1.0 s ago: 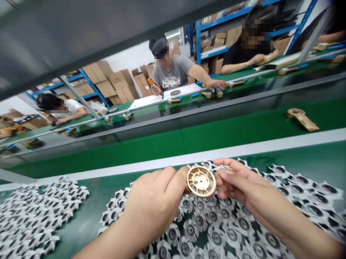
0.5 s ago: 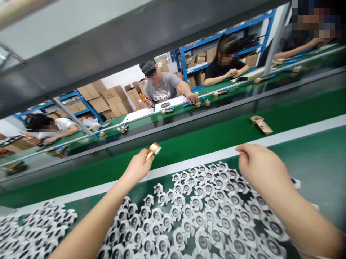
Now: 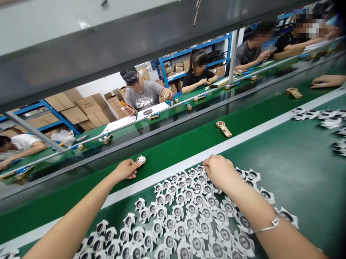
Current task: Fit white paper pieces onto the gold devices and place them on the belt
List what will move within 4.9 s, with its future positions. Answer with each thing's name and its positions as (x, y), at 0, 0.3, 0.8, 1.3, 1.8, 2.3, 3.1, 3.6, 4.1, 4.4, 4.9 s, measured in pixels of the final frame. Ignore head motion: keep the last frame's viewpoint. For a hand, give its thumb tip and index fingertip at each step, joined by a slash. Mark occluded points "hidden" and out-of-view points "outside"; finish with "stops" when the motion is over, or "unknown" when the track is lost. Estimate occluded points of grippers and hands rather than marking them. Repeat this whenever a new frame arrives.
gold handheld fan housing: (139, 162) (140, 155) (142, 155) (145, 156) stops
gold handheld fan housing: (224, 129) (224, 129) (224, 129) (210, 133) (194, 138) (163, 172) (172, 174) (173, 174) (168, 174) (166, 179) (146, 153)
white bladed piece with black center: hidden hidden (197, 159) (191, 160) (186, 164) (180, 177) (184, 179) (185, 178) (180, 176) (181, 176) (156, 151)
left hand: (142, 163)/(136, 168) (138, 162)/(138, 158) (151, 157)/(152, 155) (213, 136)/(204, 140) (188, 151)/(186, 150) (165, 184)/(165, 184) (163, 189)/(167, 187) (164, 188)/(168, 187) (170, 189)/(169, 189) (174, 193)/(172, 191) (154, 158)/(150, 159)
right hand: (209, 166)/(205, 169) (207, 165)/(204, 170) (205, 158)/(202, 162) (197, 159)/(196, 163) (192, 162)/(191, 166) (184, 169)/(183, 164) (183, 167)/(183, 160) (185, 164)/(184, 157) (186, 176)/(179, 160) (185, 181)/(175, 165) (184, 176)/(182, 161)

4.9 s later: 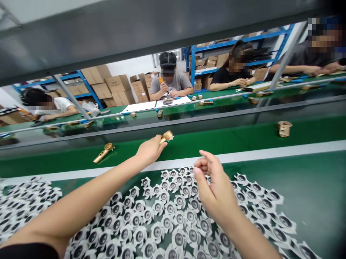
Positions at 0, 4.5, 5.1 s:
gold handheld fan housing: (167, 137) (92, 153) (92, 153)
white bladed piece with black center: (171, 139) (99, 154) (99, 154)

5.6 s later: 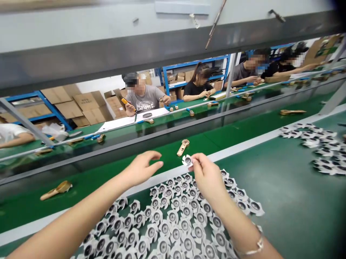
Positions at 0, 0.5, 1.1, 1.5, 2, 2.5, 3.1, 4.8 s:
gold handheld fan housing: (183, 147) (174, 146) (118, 217) (116, 223) (123, 227) (130, 228) (127, 232) (87, 179)
white bladed piece with black center: (188, 161) (178, 173) (141, 231) (157, 223) (159, 226) (159, 227) (158, 233) hidden
left hand: (160, 162)/(160, 158) (179, 151)/(174, 155) (124, 225)/(121, 229) (122, 229)/(115, 237) (123, 236)/(119, 242) (122, 241)/(124, 237) (130, 253)/(125, 240) (84, 184)/(86, 181)
right hand: (194, 158)/(190, 161) (187, 167)/(182, 170) (131, 224)/(140, 210) (142, 217)/(151, 200) (146, 216)/(154, 200) (146, 217)/(155, 199) (149, 213)/(148, 203) (167, 188)/(166, 193)

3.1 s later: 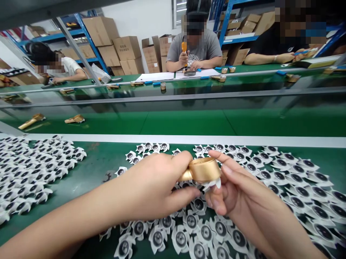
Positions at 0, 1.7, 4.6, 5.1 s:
gold handheld fan housing: (202, 170) (130, 116) (30, 115) (30, 115)
white bladed piece with black center: (211, 184) hidden (46, 115) (46, 115)
left hand: (192, 189)/(184, 175) (128, 120)/(129, 119) (132, 119)/(125, 114) (129, 119)/(124, 115)
right hand: (225, 162)/(209, 153) (241, 147)/(231, 152) outside outside

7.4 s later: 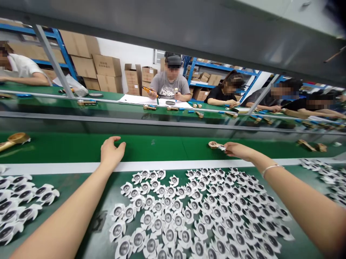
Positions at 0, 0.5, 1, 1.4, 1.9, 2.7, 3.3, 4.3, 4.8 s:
gold handheld fan housing: (218, 158) (182, 162) (181, 161) (181, 154) (192, 167) (195, 174) (160, 146) (145, 152) (145, 152)
white bladed piece with black center: (223, 188) (197, 168) (192, 184) (191, 182) (197, 178) (196, 183) (160, 148) hidden hidden
left hand: (124, 142)/(121, 139) (180, 170)/(178, 162) (182, 161)/(184, 162) (176, 159)/(178, 169) (187, 174)/(192, 175) (196, 193)/(188, 161) (164, 153)/(158, 146) (181, 165)/(183, 164) (200, 202)/(201, 207)

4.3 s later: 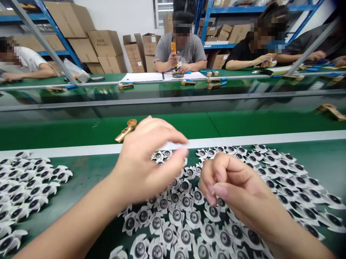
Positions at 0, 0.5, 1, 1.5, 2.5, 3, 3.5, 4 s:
left hand: (180, 146)/(183, 144) (208, 194)/(208, 200) (199, 186)/(199, 206) (200, 188)/(199, 207) (196, 187)/(193, 207) (202, 188)/(197, 207) (198, 184)/(196, 199) (197, 184)/(192, 201)
right hand: (213, 184)/(224, 186) (206, 186)/(222, 191) (202, 184)/(211, 188) (202, 186)/(212, 191) (200, 188)/(209, 189) (198, 185)/(206, 190) (200, 187)/(211, 188) (200, 186)/(208, 189)

